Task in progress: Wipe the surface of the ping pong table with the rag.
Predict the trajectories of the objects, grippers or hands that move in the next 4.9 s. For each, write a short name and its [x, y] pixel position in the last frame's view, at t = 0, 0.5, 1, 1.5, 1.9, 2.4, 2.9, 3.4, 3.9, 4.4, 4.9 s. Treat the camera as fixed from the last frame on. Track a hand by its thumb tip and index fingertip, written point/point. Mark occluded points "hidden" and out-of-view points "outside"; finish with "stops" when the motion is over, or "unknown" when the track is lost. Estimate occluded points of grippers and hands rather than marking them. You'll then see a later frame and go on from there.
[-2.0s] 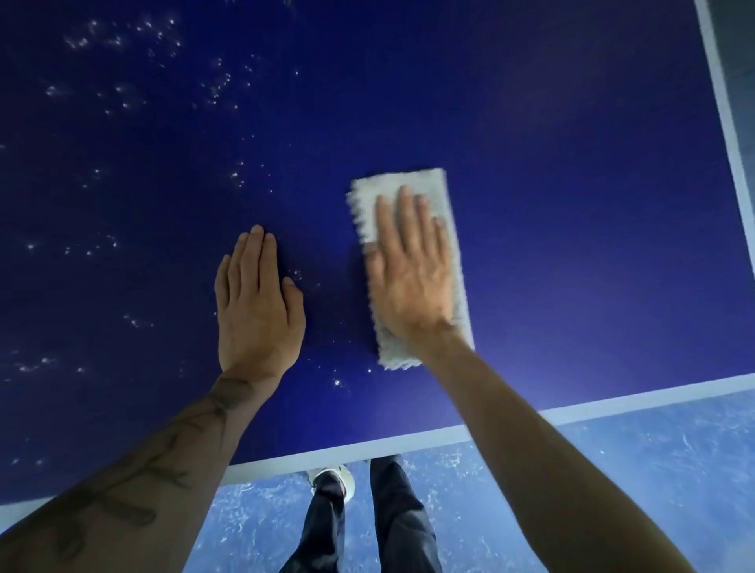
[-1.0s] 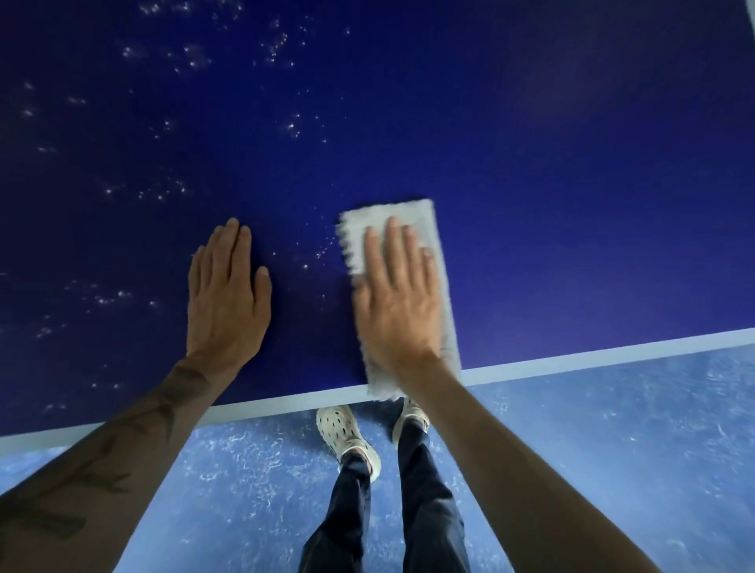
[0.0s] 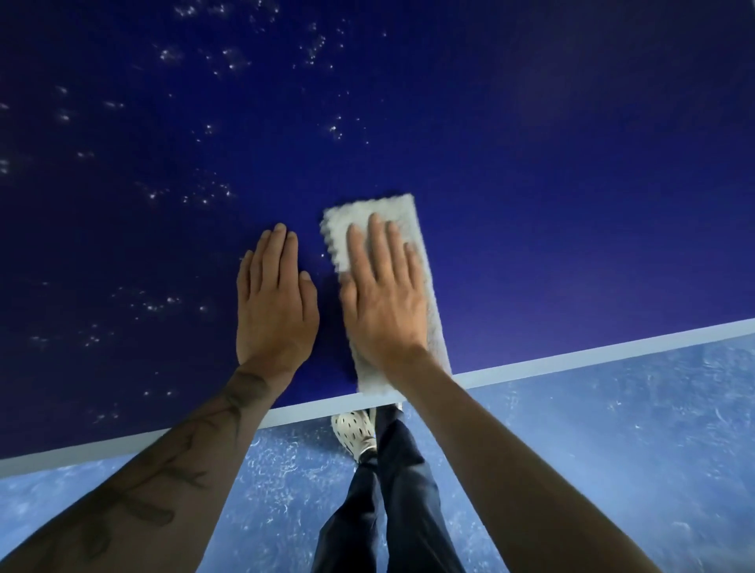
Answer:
folded white rag: [386, 293] [355, 273] [333, 252] [339, 225] [333, 173] [324, 142] [320, 105] [333, 76] [329, 39] [324, 12] [300, 2]
left hand: [295, 273]/[282, 236] [246, 209]/[227, 174] [235, 201]/[216, 165] [235, 201]/[217, 165] [236, 140]/[217, 105] [233, 115]/[213, 80] [231, 116]/[213, 81] [230, 117]/[214, 81] [230, 116]/[214, 84] stops
right hand: [352, 271]/[366, 224] [321, 254]/[325, 206] [299, 233]/[303, 189] [304, 203]/[312, 159] [302, 148]/[315, 105] [290, 120]/[300, 77] [284, 84]/[289, 44] [298, 56]/[300, 16] [294, 21]/outside outside outside

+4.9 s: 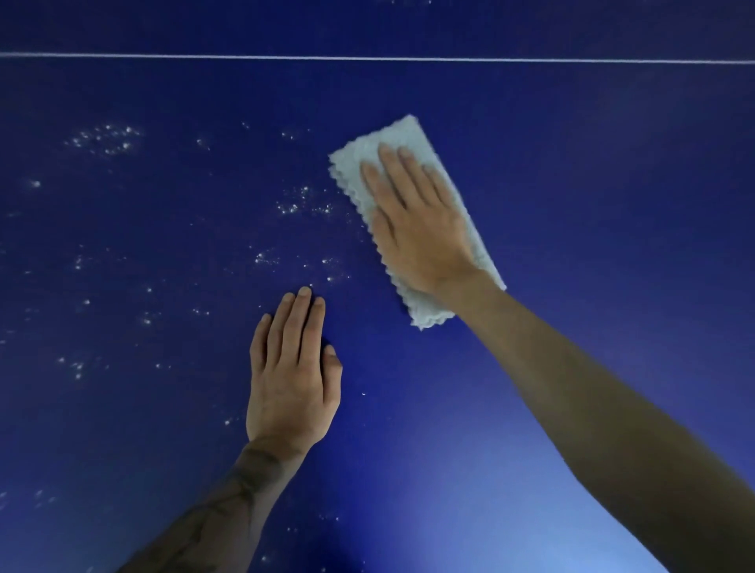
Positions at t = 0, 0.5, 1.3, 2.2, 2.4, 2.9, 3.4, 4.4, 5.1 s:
folded white rag: [416, 221] [404, 219] [342, 180] [340, 176] [304, 257] [315, 322] [330, 347] [319, 403] [337, 389]
left hand: [319, 343]/[308, 300] [320, 344]/[308, 301] [224, 331]/[206, 290] [224, 331]/[208, 287] [221, 331]/[205, 287] [222, 331]/[203, 286] [214, 333]/[200, 288] [184, 432]/[173, 388] [182, 433]/[174, 387]
right hand: [378, 208]/[374, 158] [367, 205]/[363, 154] [301, 151]/[319, 103] [298, 147]/[316, 97] [263, 245]/[261, 194] [275, 309]/[277, 254] [295, 323]/[305, 269] [279, 382]/[288, 326] [300, 361]/[326, 308]

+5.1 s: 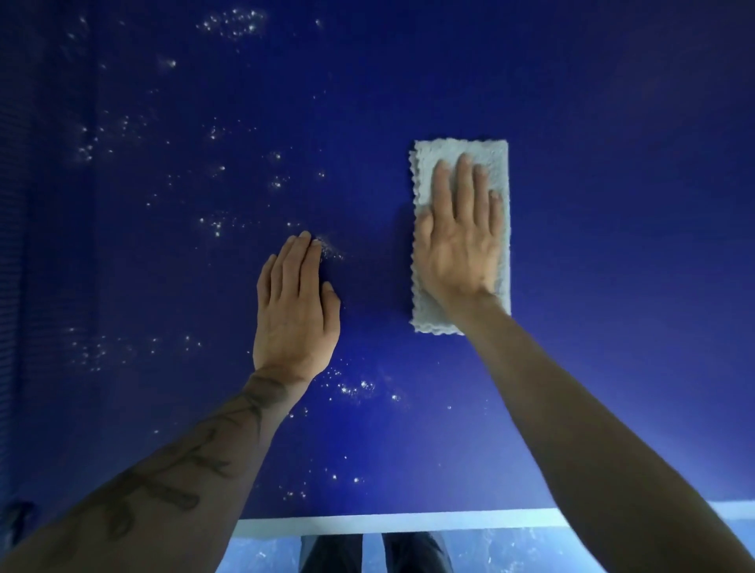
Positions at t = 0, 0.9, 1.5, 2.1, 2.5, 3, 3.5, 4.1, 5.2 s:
folded white rag: [460, 236] [498, 301] [476, 313] [414, 380] [503, 398] [525, 415] [479, 425] [329, 416] [252, 352]
left hand: [316, 282]/[305, 242] [319, 280]/[308, 241] [294, 379]/[283, 338] [293, 380]/[281, 334] [292, 380]/[282, 335] [293, 380]/[286, 336] [293, 382]/[287, 338] [156, 341]/[145, 303] [144, 332]/[137, 289]
right hand: [430, 206]/[450, 159] [469, 273]/[489, 227] [446, 279]/[472, 232] [382, 356]/[396, 302] [479, 363]/[508, 318] [500, 381]/[530, 335] [451, 393]/[476, 346] [299, 384]/[337, 336] [218, 326]/[241, 275]

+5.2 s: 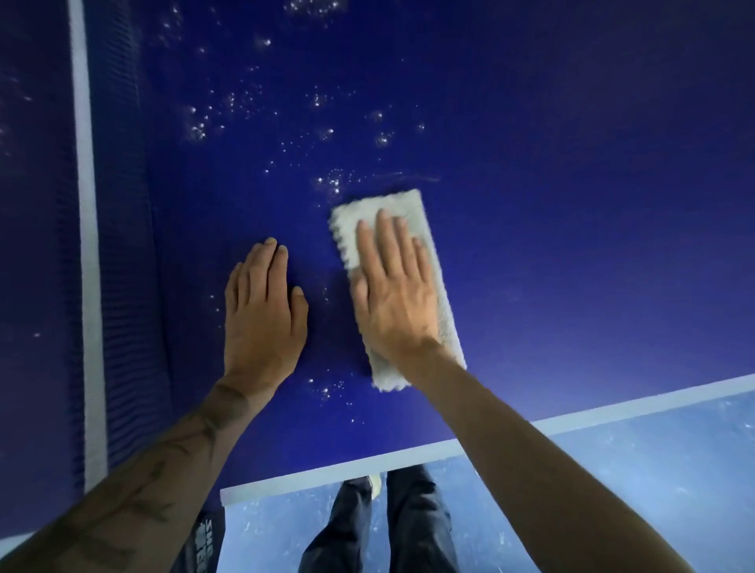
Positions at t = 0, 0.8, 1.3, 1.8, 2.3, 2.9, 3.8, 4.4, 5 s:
folded white rag: [398, 288] [458, 175] [452, 133] [436, 102] [423, 72] [379, 31] [360, 8] [331, 62] [339, 165]
left hand: [287, 287]/[272, 250] [283, 206]/[262, 171] [282, 203]/[262, 171] [283, 204]/[263, 171] [283, 204]/[263, 173] [285, 205]/[264, 172] [285, 205]/[265, 172] [284, 203]/[265, 172] [272, 217]/[249, 182]
right hand: [366, 266]/[376, 219] [433, 147]/[451, 107] [424, 104]/[443, 64] [408, 71]/[425, 33] [394, 40]/[410, 0] [344, 2]/outside outside [292, 38]/outside [304, 151]/[298, 108]

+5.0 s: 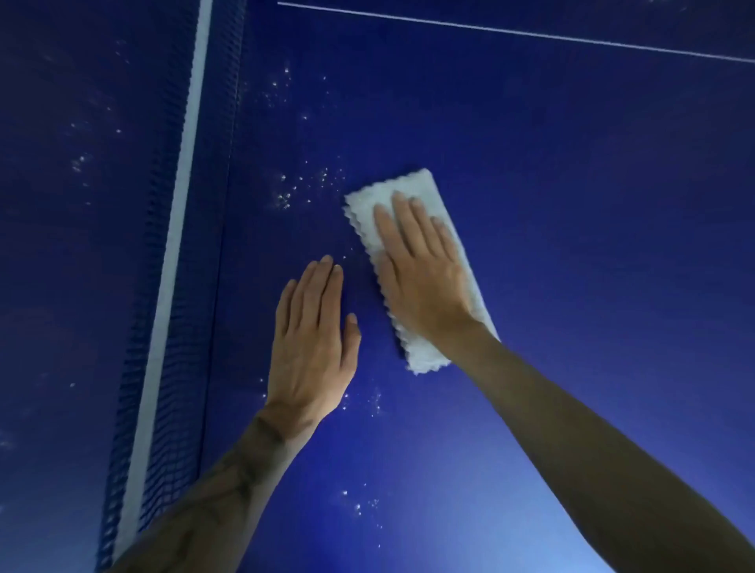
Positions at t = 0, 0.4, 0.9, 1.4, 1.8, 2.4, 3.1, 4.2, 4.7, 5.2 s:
folded white rag: [420, 271] [392, 254] [391, 311] [382, 375] [414, 377] [387, 473] [472, 481] [388, 408] [375, 334] [359, 232]
left hand: [341, 311]/[325, 269] [283, 349]/[270, 306] [280, 348]/[270, 306] [280, 351]/[270, 305] [264, 409]/[254, 362] [267, 433]/[261, 385] [270, 431]/[264, 385] [236, 401]/[223, 358] [232, 400]/[223, 356] [248, 309]/[234, 273]
right hand: [389, 251]/[391, 203] [359, 229]/[368, 182] [359, 289]/[367, 238] [349, 353]/[358, 299] [385, 346]/[410, 295] [346, 457]/[351, 398] [442, 450]/[462, 398] [362, 376]/[395, 334] [351, 301]/[383, 260] [332, 201]/[358, 157]

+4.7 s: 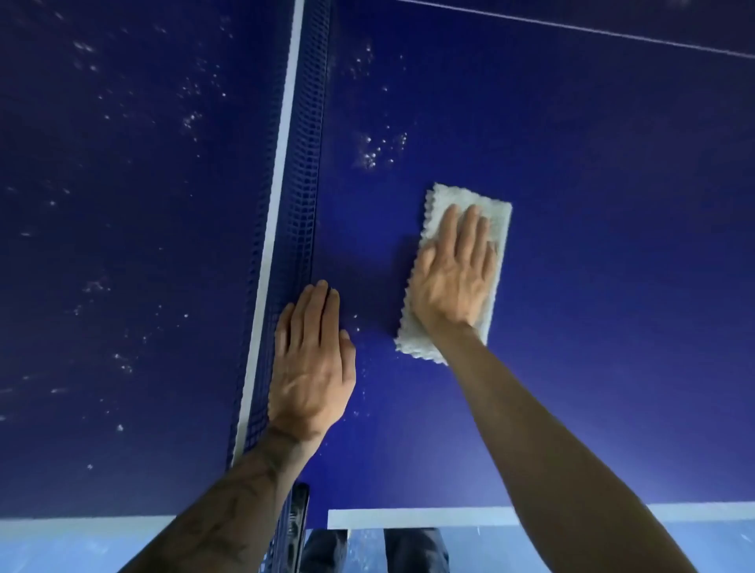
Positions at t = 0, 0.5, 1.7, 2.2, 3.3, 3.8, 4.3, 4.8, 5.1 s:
folded white rag: [454, 274] [437, 187] [420, 59] [403, 37] [382, 143] [372, 222] [359, 307] [364, 405] [386, 370]
left hand: [332, 329]/[321, 291] [345, 249]/[330, 218] [344, 234]/[330, 204] [346, 233]/[332, 202] [340, 236]/[329, 213] [332, 346]/[326, 319] [314, 390]/[304, 357] [307, 418]/[301, 386] [300, 448]/[297, 411]
right hand: [435, 244]/[462, 208] [416, 157]/[438, 120] [393, 35]/outside [372, 13]/outside [346, 128]/[335, 90] [327, 218]/[311, 175] [310, 303]/[298, 257] [319, 402]/[308, 351] [352, 347]/[360, 296]

